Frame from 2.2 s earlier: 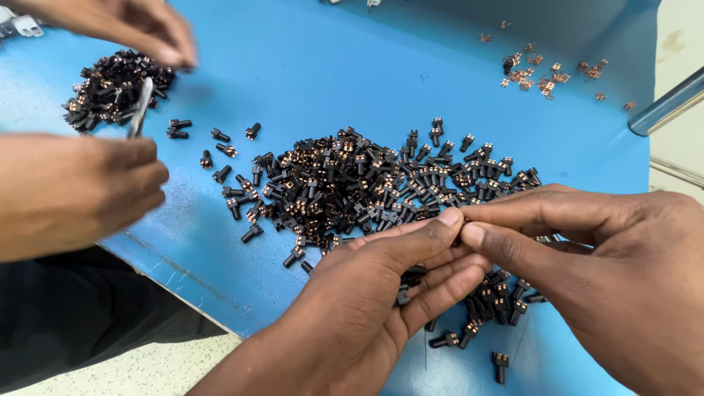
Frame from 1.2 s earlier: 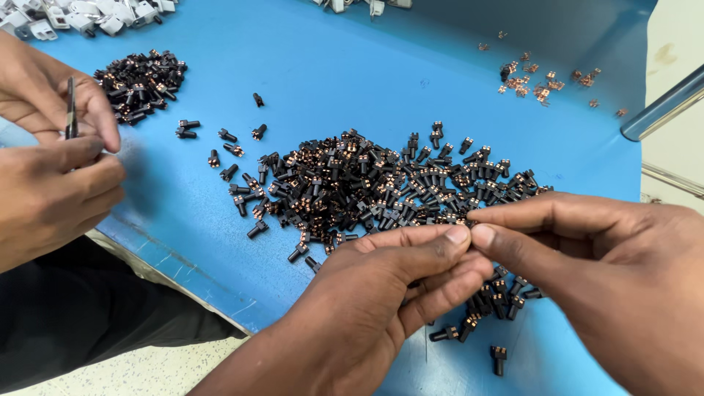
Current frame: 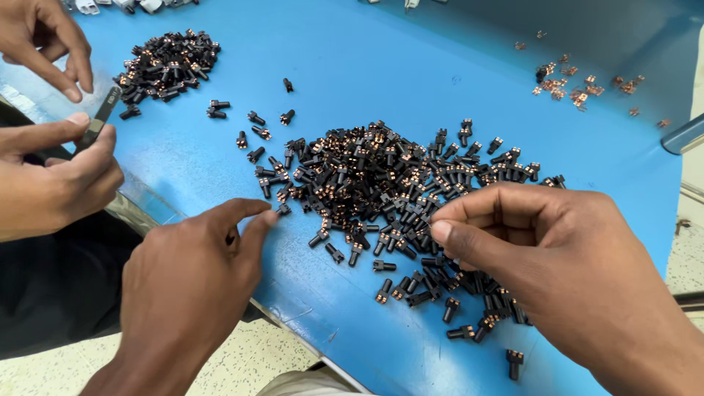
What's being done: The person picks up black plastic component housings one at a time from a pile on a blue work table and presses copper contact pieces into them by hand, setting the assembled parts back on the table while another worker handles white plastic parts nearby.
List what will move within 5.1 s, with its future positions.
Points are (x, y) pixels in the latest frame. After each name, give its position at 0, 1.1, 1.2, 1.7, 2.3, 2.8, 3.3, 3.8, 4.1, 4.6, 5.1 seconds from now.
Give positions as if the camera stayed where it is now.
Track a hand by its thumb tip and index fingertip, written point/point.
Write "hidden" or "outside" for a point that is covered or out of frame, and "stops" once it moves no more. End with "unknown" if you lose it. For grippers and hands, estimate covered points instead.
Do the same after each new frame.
handful of black plastic housings: hidden hidden hidden hidden (406, 290) hidden hidden hidden hidden hidden (402, 267)
black plastic housing: hidden hidden hidden (355, 239) (465, 229) (531, 221) (528, 224) (527, 219) (512, 222) (490, 250) (502, 176)
copper contact piece: (431, 219) (461, 236) (469, 233) (470, 240) (513, 215) (533, 218) (525, 220) (529, 214) hidden hidden hidden
left hand: (274, 224)/(269, 216) (372, 252)/(355, 240) (373, 254)/(351, 242) (370, 255)/(350, 236) (448, 224)/(472, 234) (512, 234)/(517, 237) (516, 239)/(518, 244) (508, 228)/(518, 226) (482, 220)/(495, 217) (477, 259)/(489, 262) (416, 226)/(451, 215)
right hand: (453, 229)/(457, 231) (485, 232)/(482, 235) (496, 236)/(490, 242) (499, 241)/(492, 243) (552, 222)/(535, 213) (568, 230)/(561, 203) (557, 239)/(546, 212) (563, 236)/(559, 214) (530, 229)/(525, 196) (533, 263)/(514, 249) (519, 176)/(518, 179)

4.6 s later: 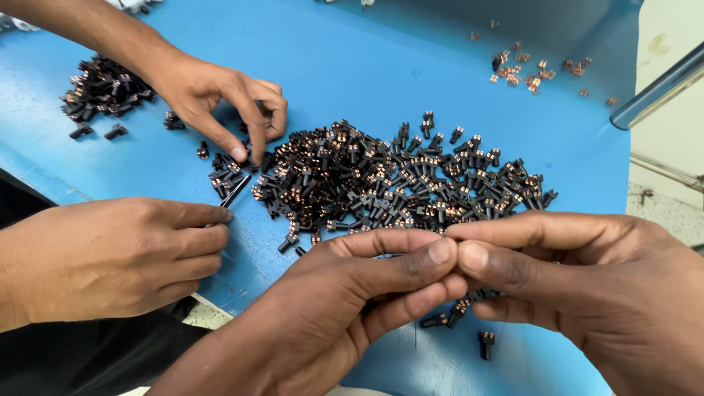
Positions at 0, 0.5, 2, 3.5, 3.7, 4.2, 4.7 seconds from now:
handful of black plastic housings: hidden (371, 263) (385, 258) (405, 205) (405, 206) (394, 242) (391, 250)
black plastic housing: (452, 238) (465, 164) hidden hidden hidden hidden hidden
black plastic housing: hidden hidden hidden (453, 131) (460, 128) (472, 160) (469, 169)
copper contact piece: hidden hidden hidden hidden (477, 94) (477, 155) (470, 166)
left hand: (436, 249)/(451, 250) (381, 221)/(415, 208) (420, 190)/(443, 191) (439, 133)/(463, 144) (439, 134)/(464, 143) (447, 170)/(470, 176) (449, 176)/(471, 186)
right hand: (494, 246)/(479, 234) (480, 163)/(480, 166) (507, 59)/(509, 56) (499, 69)/(501, 63) (508, 85)/(500, 86) (498, 164)/(488, 137) (495, 177)/(488, 153)

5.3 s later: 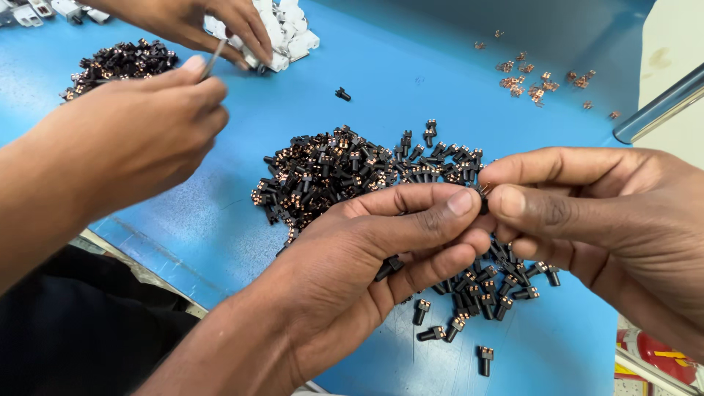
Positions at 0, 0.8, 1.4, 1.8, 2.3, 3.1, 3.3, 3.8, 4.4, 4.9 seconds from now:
handful of black plastic housings: (388, 267) (387, 275) (354, 272) (349, 213) (368, 232) (396, 253) (394, 266) (396, 278) (399, 259) (418, 262)
black plastic housing: (483, 202) (462, 200) hidden hidden hidden hidden hidden hidden hidden hidden
black plastic housing: (343, 95) (343, 95) (343, 95) (367, 89) (399, 162) (461, 170) (474, 185) (486, 205) (533, 154) hidden
copper contact piece: hidden hidden hidden hidden (536, 94) (538, 95) (523, 147) (494, 197) hidden hidden
left hand: (455, 199)/(472, 204) (447, 199)/(469, 207) (355, 224)/(389, 228) (360, 156)/(381, 160) (382, 146)/(414, 158) (442, 175)/(471, 186) (448, 185)/(476, 193) (460, 194)/(482, 225) (411, 211)/(437, 210) (429, 182)/(470, 208)
right hand: (516, 192)/(501, 183) (488, 210)/(480, 194) (442, 97)/(451, 88) (371, 98)/(374, 97) (535, 98)/(543, 99) (546, 97)/(545, 105) (555, 146)/(538, 144) (511, 205)/(502, 157) (530, 149)/(537, 134) (488, 213)/(484, 183)

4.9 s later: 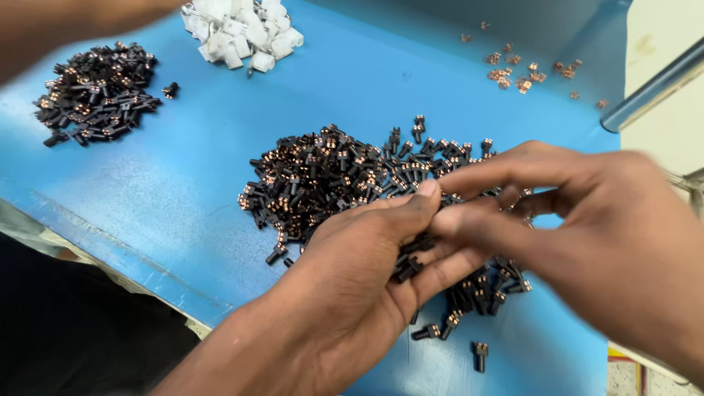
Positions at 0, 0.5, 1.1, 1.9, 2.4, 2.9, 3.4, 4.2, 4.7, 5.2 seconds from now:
handful of black plastic housings: (409, 262) (378, 272) (387, 249) (386, 273) (366, 267) (377, 244) (404, 280) (375, 275) (396, 256) hidden
black plastic housing: hidden (427, 196) (448, 176) (467, 198) (416, 174) hidden hidden hidden hidden hidden
black plastic housing: hidden hidden hidden hidden hidden hidden hidden (394, 223) (446, 194) (457, 196)
copper contact piece: (602, 105) (602, 105) (602, 105) (602, 105) (602, 105) (602, 105) (602, 105) (553, 131) (539, 139) (476, 186)
left hand: (417, 181)/(460, 205) (407, 185)/(422, 213) (425, 172)/(444, 186) (439, 193)/(471, 202) (396, 188)/(422, 207) (379, 196)/(399, 175) (421, 227)/(457, 208) (381, 191)/(413, 227) (422, 176)/(440, 214) (429, 179)/(449, 218)
right hand: (478, 210)/(473, 179) (581, 102)/(595, 83) (550, 115)/(552, 102) (494, 198)/(487, 168) (441, 173)/(435, 157) (430, 146)/(419, 118) (444, 252)/(444, 243) (557, 99)/(562, 88) (547, 140)/(547, 133) (499, 194)/(499, 166)

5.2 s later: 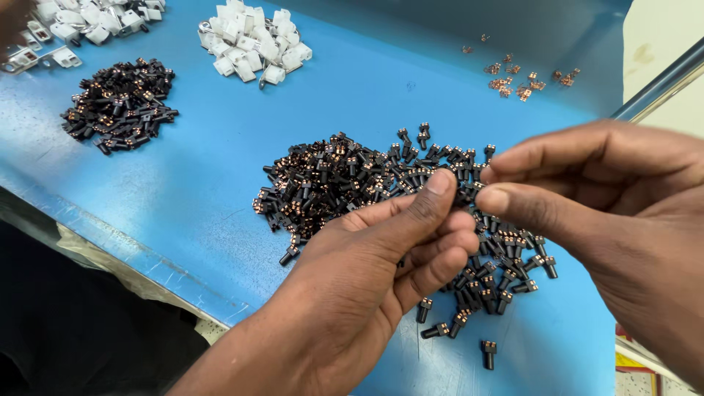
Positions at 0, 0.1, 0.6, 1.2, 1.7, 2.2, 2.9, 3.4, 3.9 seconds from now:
black plastic housing: (463, 195) (463, 192) (434, 204) hidden hidden hidden hidden hidden hidden
black plastic housing: hidden hidden hidden hidden hidden (408, 220) (464, 197) (484, 199) (462, 206)
copper contact piece: hidden hidden hidden hidden hidden hidden (546, 142) (499, 195) (464, 199)
left hand: (436, 179)/(456, 216) (441, 179)/(463, 223) (421, 184)/(434, 228) (402, 194)/(433, 215) (402, 213)/(431, 213) (390, 197)/(415, 221) (442, 192)/(468, 197) (463, 216)/(474, 195) (438, 209)/(446, 210)
right hand: (502, 194)/(502, 167) (493, 197)/(496, 161) (456, 191)/(448, 164) (497, 91)/(499, 85) (511, 114)/(504, 107) (529, 129)/(538, 123) (563, 130)/(537, 139) (528, 176)/(479, 189) (480, 209)/(463, 197)

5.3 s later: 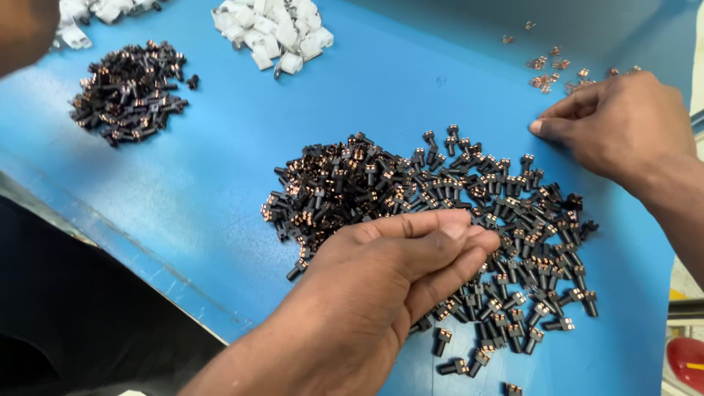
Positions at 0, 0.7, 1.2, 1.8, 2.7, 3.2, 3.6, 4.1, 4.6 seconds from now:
black plastic housing: hidden (465, 232) (483, 229) (494, 184) hidden hidden hidden hidden hidden
black plastic housing: hidden hidden hidden hidden hidden (490, 238) (503, 214) (525, 244) (521, 216)
copper contact piece: (532, 125) (514, 230) (502, 237) hidden hidden hidden hidden hidden hidden
copper contact piece: hidden hidden hidden hidden hidden (548, 84) (527, 183) (532, 216) (530, 207)
left hand: (446, 221)/(473, 224) (436, 219)/(472, 246) (460, 212)/(474, 258) (443, 246)/(441, 256) (464, 200)/(469, 253) (461, 225)/(476, 245) (469, 217)/(491, 220) (484, 248)/(511, 251) (485, 223)/(514, 229)
right hand: (542, 130)/(555, 122) (540, 244)/(531, 219) (531, 245)/(519, 214) (512, 182)/(514, 174) (557, 93)/(565, 82) (559, 86)/(560, 86) (572, 188)/(540, 190) (576, 207)/(548, 206) (569, 210)/(554, 183)

